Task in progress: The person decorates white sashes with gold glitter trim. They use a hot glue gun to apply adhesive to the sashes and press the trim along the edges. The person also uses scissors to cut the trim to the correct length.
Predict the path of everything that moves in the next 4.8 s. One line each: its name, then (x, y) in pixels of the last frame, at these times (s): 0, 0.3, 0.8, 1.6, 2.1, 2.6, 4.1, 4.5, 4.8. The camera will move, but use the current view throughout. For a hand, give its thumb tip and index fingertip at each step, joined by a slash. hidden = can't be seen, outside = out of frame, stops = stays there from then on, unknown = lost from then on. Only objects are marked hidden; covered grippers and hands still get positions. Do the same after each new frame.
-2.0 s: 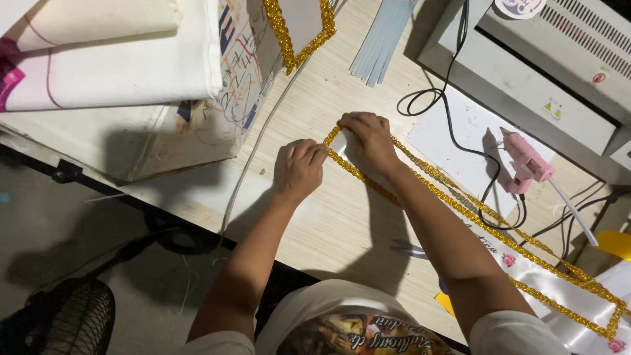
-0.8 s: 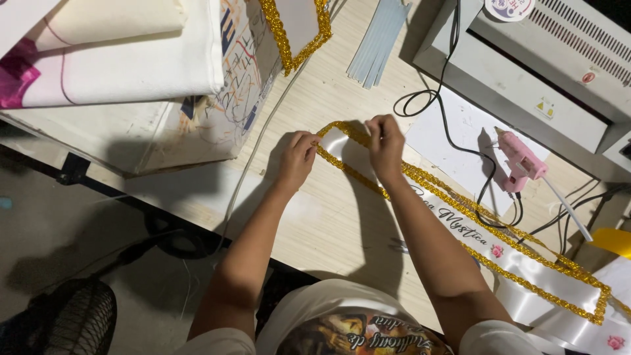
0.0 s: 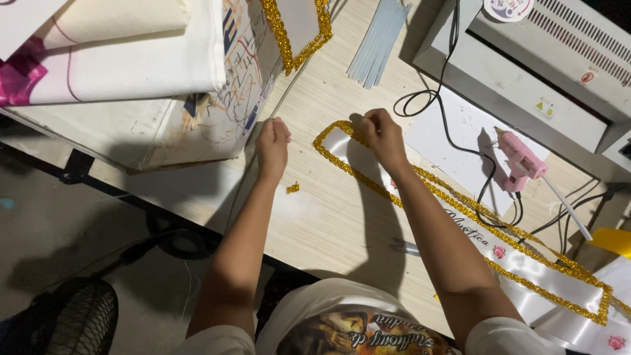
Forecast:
left hand: (280, 123)/(286, 124) (305, 120)/(304, 115) (333, 132)/(331, 133) (326, 143)/(323, 143) (330, 142)/(326, 143) (321, 140)/(313, 123) (299, 108)/(302, 97) (327, 156)/(329, 149) (324, 158)/(327, 151)
right hand: (365, 121)/(364, 121) (349, 130)/(350, 121) (346, 126)/(349, 110) (351, 123)/(346, 110) (359, 123)/(354, 103) (401, 97)/(395, 101) (361, 143)/(362, 138) (349, 136)/(354, 133) (344, 131)/(349, 126)

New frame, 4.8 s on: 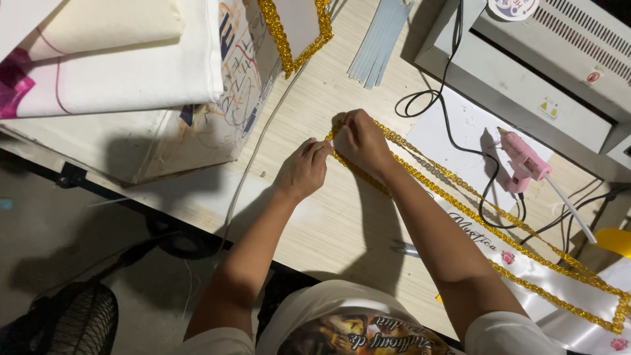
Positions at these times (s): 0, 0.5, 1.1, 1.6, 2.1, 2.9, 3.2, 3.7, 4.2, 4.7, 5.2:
white Rosa Mystica sash with gold border: (463, 227) (466, 228) (464, 227) (468, 229) (462, 223) (470, 228) (476, 230) (480, 233) (461, 225) (454, 224) (451, 224)
blue-handled scissors: (418, 252) (418, 252) (418, 252) (418, 252) (418, 252) (466, 268) (473, 273) (514, 234) (475, 216) (463, 207) (458, 203)
long strand of gold glitter trim: (471, 193) (471, 193) (471, 193) (471, 193) (471, 193) (471, 193) (471, 193) (462, 191) (454, 187) (446, 183) (448, 182)
left hand: (325, 157)/(327, 150) (322, 150)/(326, 144) (321, 144)/(324, 141) (297, 116)/(303, 115) (320, 109)/(320, 117) (377, 120)/(381, 121) (384, 124)/(390, 122) (382, 148)/(399, 141) (376, 161)/(395, 140) (381, 165)/(395, 141) (382, 164)/(396, 148)
right hand: (344, 129)/(349, 124) (368, 99)/(369, 102) (347, 121)/(353, 119) (373, 103)/(371, 105) (392, 135)/(398, 137) (437, 286)/(446, 264) (446, 290)/(446, 266) (449, 264)/(431, 223) (447, 259)/(428, 219) (434, 250)/(413, 208) (428, 248)/(412, 205)

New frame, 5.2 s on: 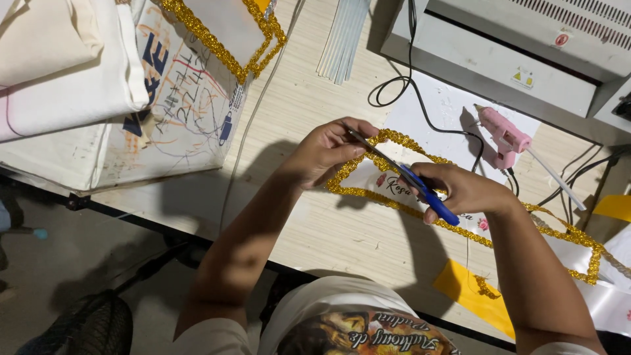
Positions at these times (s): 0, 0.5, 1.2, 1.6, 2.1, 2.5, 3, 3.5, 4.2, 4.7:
white Rosa Mystica sash with gold border: (437, 201) (434, 202) (432, 202) (430, 202) (428, 201) (427, 200) (423, 195) (427, 189) (436, 184) (453, 195)
blue-handled scissors: (404, 174) (401, 172) (399, 172) (399, 168) (402, 165) (404, 164) (400, 231) (409, 217) (424, 216) (424, 216)
long strand of gold glitter trim: (446, 162) (450, 164) (445, 165) (443, 164) (447, 164) (444, 163) (469, 176) stops
left hand: (362, 151)/(374, 135) (366, 149)/(378, 134) (369, 152)/(380, 140) (370, 147)/(382, 135) (377, 144)/(389, 132) (374, 145)/(384, 131) (309, 114)/(313, 102) (300, 102)/(303, 100) (310, 112)/(310, 108) (313, 79)/(317, 82)
right hand: (422, 229)/(404, 189) (423, 230)/(399, 188) (428, 230)/(397, 191) (420, 227)/(394, 186) (417, 225)/(392, 181) (413, 216)/(399, 184) (416, 260)/(416, 236) (428, 238)/(429, 213) (405, 191)/(412, 177) (363, 136)/(365, 140)

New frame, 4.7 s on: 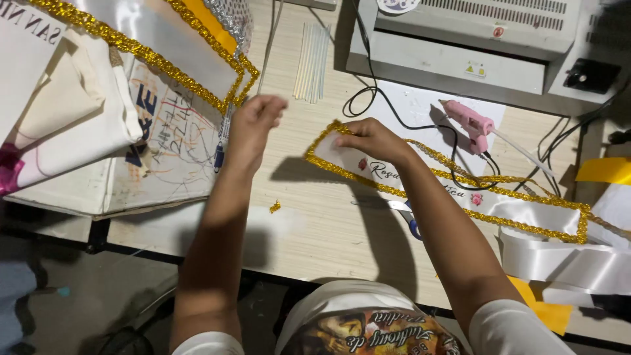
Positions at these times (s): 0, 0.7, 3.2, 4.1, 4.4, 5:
white Rosa Mystica sash with gold border: (426, 184) (422, 187) (353, 112) (380, 160) stops
left hand: (280, 101)/(285, 104) (319, 139)/(324, 133) unknown
right hand: (335, 144)/(339, 149) (331, 119)/(325, 124) (490, 201)/(491, 202) (393, 195)/(395, 182) (413, 200)/(418, 191) (483, 203)/(484, 197)

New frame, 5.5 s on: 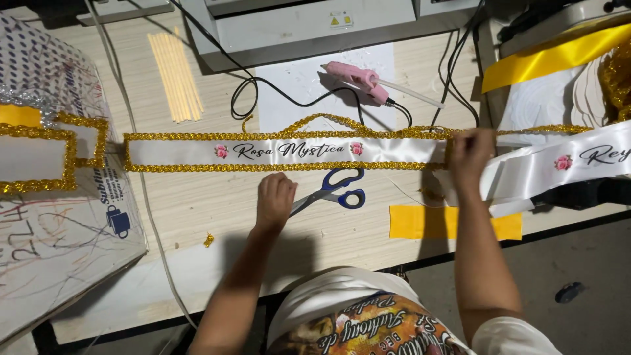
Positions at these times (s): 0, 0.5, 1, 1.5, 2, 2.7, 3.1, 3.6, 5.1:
left hand: (299, 187)/(292, 182) (279, 181)/(278, 179) (307, 174)/(303, 163) (324, 165)/(318, 144) (308, 173)/(305, 170) (232, 181)/(232, 183) (240, 178)/(238, 172) (256, 177)/(251, 163) (172, 164)/(171, 161)
right hand: (454, 135)/(464, 138) (365, 137)/(361, 128) (357, 145)/(355, 136) (384, 133)/(386, 130) (423, 149)/(426, 149) (347, 177)/(352, 177) (304, 178)/(301, 172) (275, 161)/(275, 158) (458, 121)/(461, 120)

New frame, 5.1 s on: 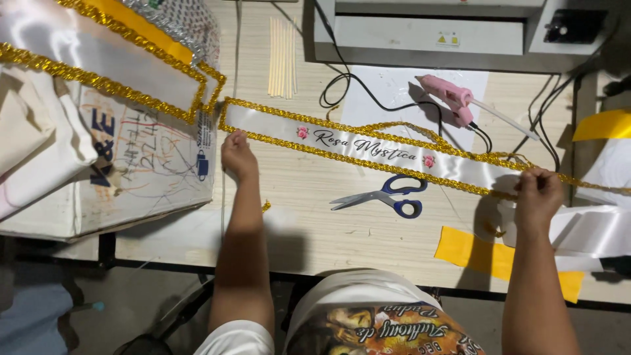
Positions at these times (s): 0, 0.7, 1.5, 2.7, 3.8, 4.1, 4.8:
white Rosa Mystica sash with gold border: (366, 147) (366, 147) (366, 147) (361, 150) (390, 163) (403, 161) (375, 60)
left hand: (245, 137)/(245, 133) (243, 134)/(227, 137) (246, 137)/(226, 138) (243, 144)/(229, 138) (356, 186)/(377, 193) (387, 166)/(421, 172) (117, 3)/(145, 11)
right hand: (527, 172)/(530, 172) (546, 170)/(544, 172) (534, 178)/(531, 190) (526, 183)/(530, 184) (589, 214)/(591, 199) unknown

